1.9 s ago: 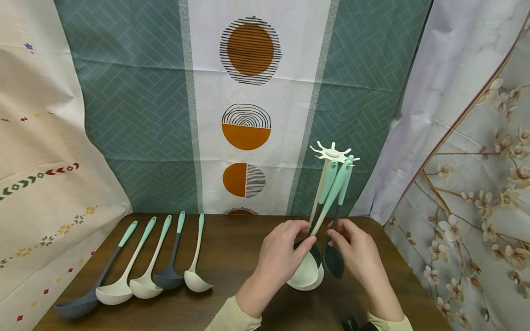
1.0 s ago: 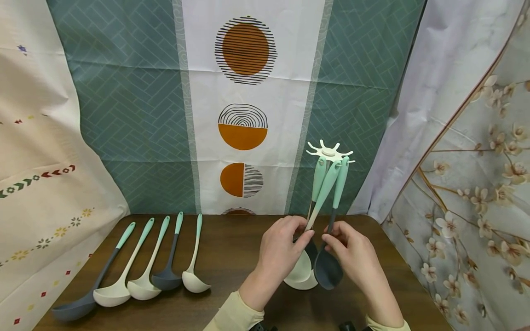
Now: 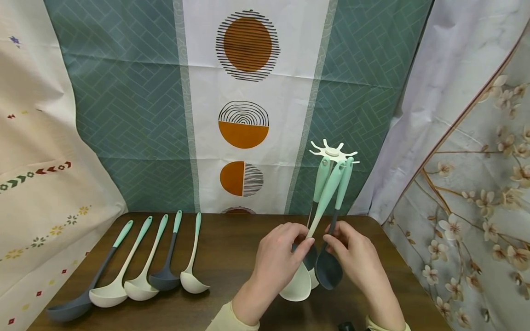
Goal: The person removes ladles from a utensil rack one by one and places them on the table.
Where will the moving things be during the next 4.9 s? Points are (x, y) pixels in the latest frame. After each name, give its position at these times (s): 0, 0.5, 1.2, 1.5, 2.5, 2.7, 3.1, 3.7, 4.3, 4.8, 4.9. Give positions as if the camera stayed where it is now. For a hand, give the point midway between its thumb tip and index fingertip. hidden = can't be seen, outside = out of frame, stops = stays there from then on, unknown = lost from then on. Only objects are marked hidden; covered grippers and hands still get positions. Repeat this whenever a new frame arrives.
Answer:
cream ladle with mint handle: (312, 230) (313, 230) (312, 230) (305, 230) (272, 225) (266, 225) (259, 224) (249, 223) (243, 227) (237, 230) (235, 231)
left hand: (309, 241) (310, 241) (308, 241) (303, 240) (270, 234) (265, 233) (257, 231) (248, 230) (240, 233) (235, 235) (233, 235)

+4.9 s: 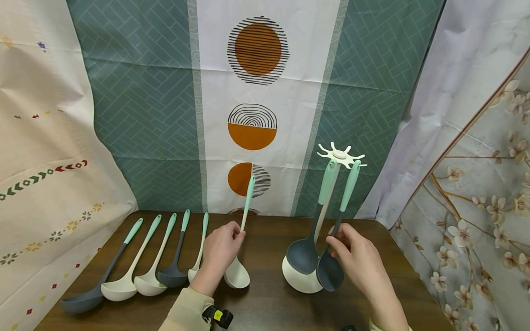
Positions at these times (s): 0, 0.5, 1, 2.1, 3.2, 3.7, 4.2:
cream ladle with mint handle: (242, 231) (239, 234) (234, 237) (225, 245) (222, 251) (222, 253) (220, 255)
left hand: (240, 235) (237, 238) (231, 241) (224, 248) (221, 255) stops

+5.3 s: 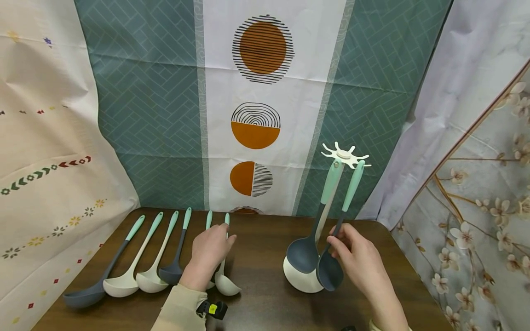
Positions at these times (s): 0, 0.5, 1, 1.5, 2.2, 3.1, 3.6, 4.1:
left hand: (229, 237) (242, 227) (261, 223) (286, 222) (305, 223) (315, 226) stops

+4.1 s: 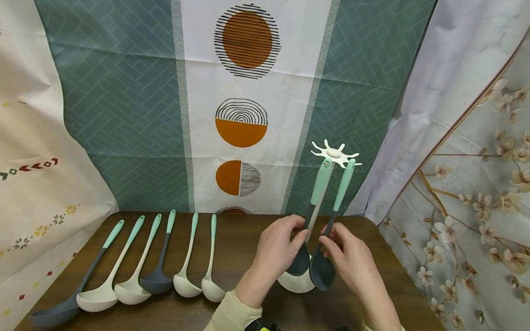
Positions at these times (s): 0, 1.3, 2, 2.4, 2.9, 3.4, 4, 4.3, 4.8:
dark gray ladle with mint handle: (308, 217) (306, 217) (305, 216) (303, 215) (298, 214) (288, 214) (269, 215) (261, 217) (253, 220)
left hand: (306, 230) (303, 230) (302, 230) (300, 229) (295, 228) (285, 230) (266, 231) (258, 233) (250, 234)

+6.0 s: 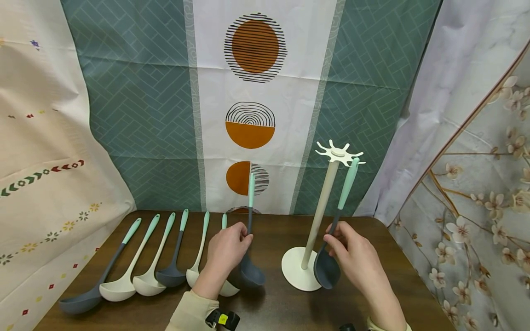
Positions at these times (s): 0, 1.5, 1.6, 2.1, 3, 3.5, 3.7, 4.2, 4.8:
dark gray ladle with mint handle: (249, 229) (246, 239) (246, 239) (244, 242) (241, 246) (241, 248) (240, 249) (240, 251) (246, 280)
left hand: (247, 239) (241, 248) (241, 248) (240, 249) (238, 254) (238, 256) (237, 258) (236, 258) (241, 246)

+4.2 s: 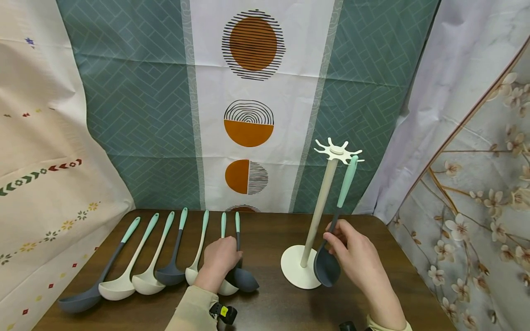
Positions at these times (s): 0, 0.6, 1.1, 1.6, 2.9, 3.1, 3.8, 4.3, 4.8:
dark gray ladle with mint handle: (238, 250) (245, 279) stops
dark gray ladle with mint handle: (335, 220) (335, 220) (335, 222) (332, 223) (316, 224) (313, 222) (307, 219) (315, 217) (315, 214)
left hand: (235, 257) (240, 244) (249, 239) (256, 237) (262, 234) (261, 233) (267, 226) (279, 220) (289, 217)
right hand: (323, 235) (324, 236) (323, 238) (322, 242) (306, 242) (304, 240) (297, 235) (309, 234) (322, 225)

